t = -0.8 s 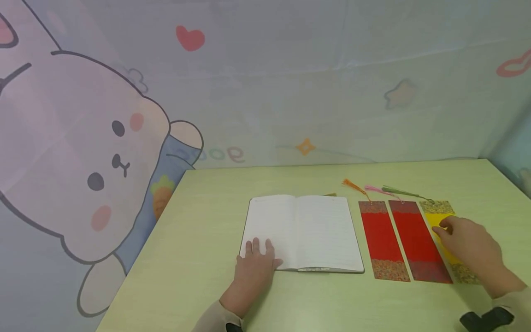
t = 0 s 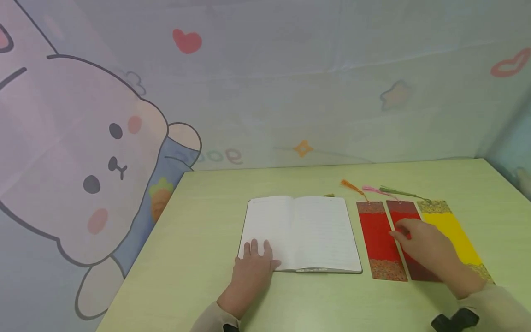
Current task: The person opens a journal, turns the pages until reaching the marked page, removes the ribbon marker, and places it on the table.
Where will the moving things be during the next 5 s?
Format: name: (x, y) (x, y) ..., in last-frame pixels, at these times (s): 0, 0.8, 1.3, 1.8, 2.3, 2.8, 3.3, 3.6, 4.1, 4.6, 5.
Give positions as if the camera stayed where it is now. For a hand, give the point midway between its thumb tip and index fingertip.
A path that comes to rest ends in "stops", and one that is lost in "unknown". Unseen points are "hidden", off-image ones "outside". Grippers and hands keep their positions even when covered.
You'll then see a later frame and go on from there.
left hand: (270, 246) (270, 246) (269, 246) (268, 243) (269, 241) (269, 240) (287, 243) (300, 239) (298, 229) (283, 227) (277, 233)
right hand: (383, 231) (347, 243) (342, 246) (339, 240) (337, 230) (331, 225) (324, 221) (320, 222) (322, 223) (328, 229) (336, 236)

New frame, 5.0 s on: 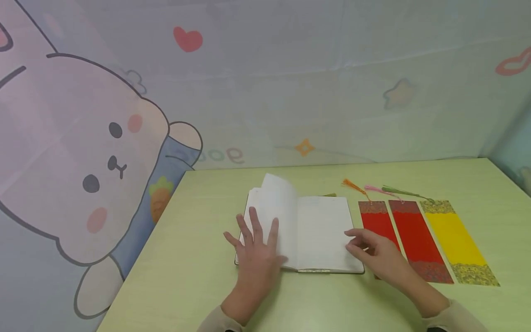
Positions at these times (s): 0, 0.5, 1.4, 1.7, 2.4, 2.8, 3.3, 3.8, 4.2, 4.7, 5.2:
left hand: (279, 233) (277, 243) (276, 246) (277, 246) (277, 246) (277, 246) (281, 243) (281, 242) (294, 240) (306, 232) (297, 229)
right hand: (338, 237) (344, 243) (343, 250) (343, 251) (340, 243) (338, 243) (333, 234) (335, 224) (329, 218) (322, 222) (317, 231)

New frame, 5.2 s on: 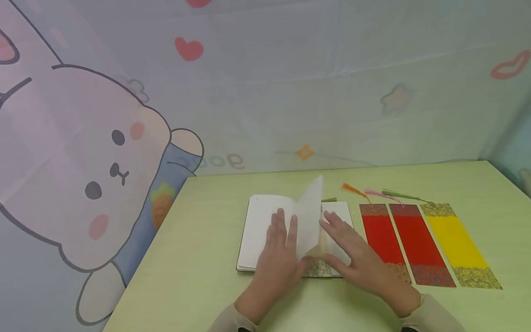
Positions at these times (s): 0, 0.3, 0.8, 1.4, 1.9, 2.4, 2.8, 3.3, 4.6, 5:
cream bookmark with tassel: (319, 255) (319, 255) (319, 255) (319, 255) (319, 255) (319, 255) (313, 240) (313, 241) (318, 243) (320, 242)
left hand: (297, 232) (284, 231) (272, 232) (271, 243) (272, 247) stops
right hand: (317, 235) (323, 234) (330, 238) (333, 236) (327, 236) (320, 230) (317, 233) (314, 235) (318, 234) (318, 230)

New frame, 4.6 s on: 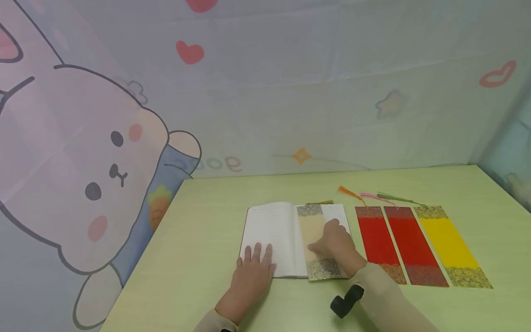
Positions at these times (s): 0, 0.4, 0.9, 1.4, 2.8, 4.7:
cream bookmark with tassel: (315, 241) (316, 238) (319, 236) (325, 236) (361, 225) (443, 226)
right hand: (315, 235) (315, 232) (317, 226) (323, 224) (359, 214) (435, 214)

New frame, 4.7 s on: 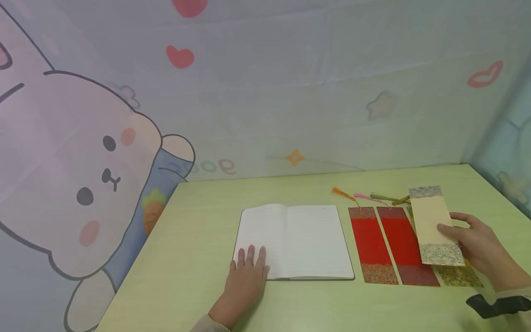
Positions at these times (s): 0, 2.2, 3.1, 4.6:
brown journal with white pages: (290, 243) (290, 242) (292, 239) (316, 245)
cream bookmark with tassel: (435, 225) (477, 246) (481, 254) (481, 254)
left hand: (263, 253) (256, 259) (249, 240) (302, 261)
right hand: (427, 214) (478, 236) (425, 222) (328, 250)

